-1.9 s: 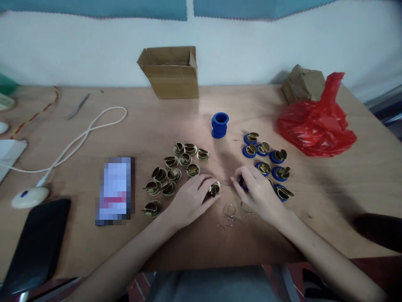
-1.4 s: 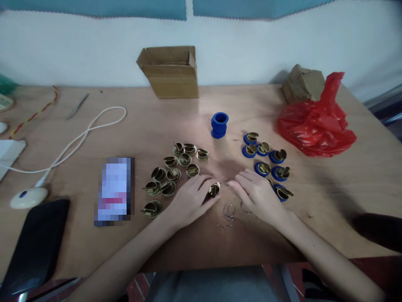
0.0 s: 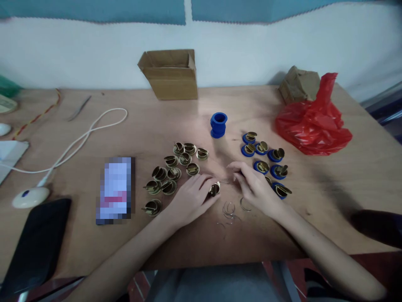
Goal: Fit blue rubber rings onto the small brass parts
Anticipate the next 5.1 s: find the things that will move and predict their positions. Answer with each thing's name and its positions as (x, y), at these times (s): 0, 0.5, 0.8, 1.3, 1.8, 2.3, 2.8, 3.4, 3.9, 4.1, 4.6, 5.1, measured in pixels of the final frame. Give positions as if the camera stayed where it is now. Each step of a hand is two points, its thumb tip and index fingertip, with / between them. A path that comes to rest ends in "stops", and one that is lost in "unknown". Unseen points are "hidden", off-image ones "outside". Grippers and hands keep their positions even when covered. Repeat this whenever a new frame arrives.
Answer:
right hand: (237, 174)/(228, 171) (226, 181)/(229, 180) (230, 180)/(241, 187) (229, 177)/(241, 187) (231, 176)/(246, 192) (236, 171)/(245, 189) (229, 179)/(227, 180) (231, 173)/(230, 170) (229, 177)/(232, 180) (229, 176)/(236, 185) (231, 172)/(238, 185) (236, 176)/(229, 176)

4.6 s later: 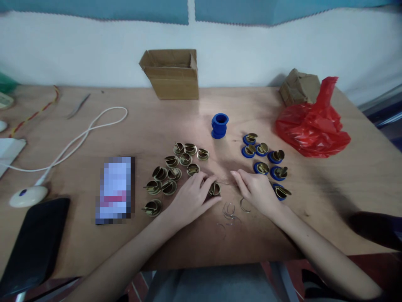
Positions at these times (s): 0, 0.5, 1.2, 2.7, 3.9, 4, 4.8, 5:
blue rubber ring: hidden hidden (235, 179) (238, 173) (240, 174) (241, 173) (242, 170) (242, 170)
right hand: (232, 173)/(239, 186) (237, 177)/(230, 177) (235, 180)/(228, 178) (230, 176)/(232, 167) (235, 172)/(238, 173) (236, 171)/(239, 175) (240, 169)/(237, 172) (242, 171)/(235, 168)

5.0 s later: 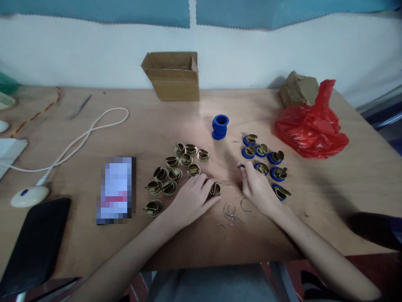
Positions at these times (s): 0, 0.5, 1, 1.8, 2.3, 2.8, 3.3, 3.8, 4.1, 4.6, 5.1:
blue rubber ring: (242, 170) hidden hidden (242, 179) (244, 179) (241, 179) (242, 179) (244, 179) (244, 179) (246, 180) (237, 183)
right hand: (242, 172)/(236, 169) (245, 179)/(234, 175) (246, 177)/(240, 178) (246, 180)/(239, 184) (247, 181)/(241, 182) (238, 177)/(232, 177) (234, 173)/(231, 175) (234, 172)/(235, 181) (239, 171)/(239, 177) (235, 172)/(245, 185) (233, 174)/(235, 181)

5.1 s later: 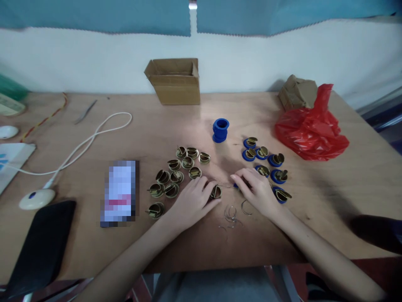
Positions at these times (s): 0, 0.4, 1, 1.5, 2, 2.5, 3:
small round brass part: (215, 193) (215, 193) (216, 191) (219, 192) (223, 199) (223, 198) (223, 195)
left hand: (219, 199)/(216, 186) (220, 199)/(216, 187) (220, 199)/(217, 182) (219, 199)/(221, 187) (223, 206)/(223, 196) (226, 205)/(228, 190) (219, 197)/(222, 191)
right hand: (233, 176)/(236, 184) (235, 176)/(235, 182) (239, 190)/(233, 182) (242, 189)/(237, 186) (233, 190)/(236, 187) (238, 175)/(238, 176) (222, 137)/(219, 120)

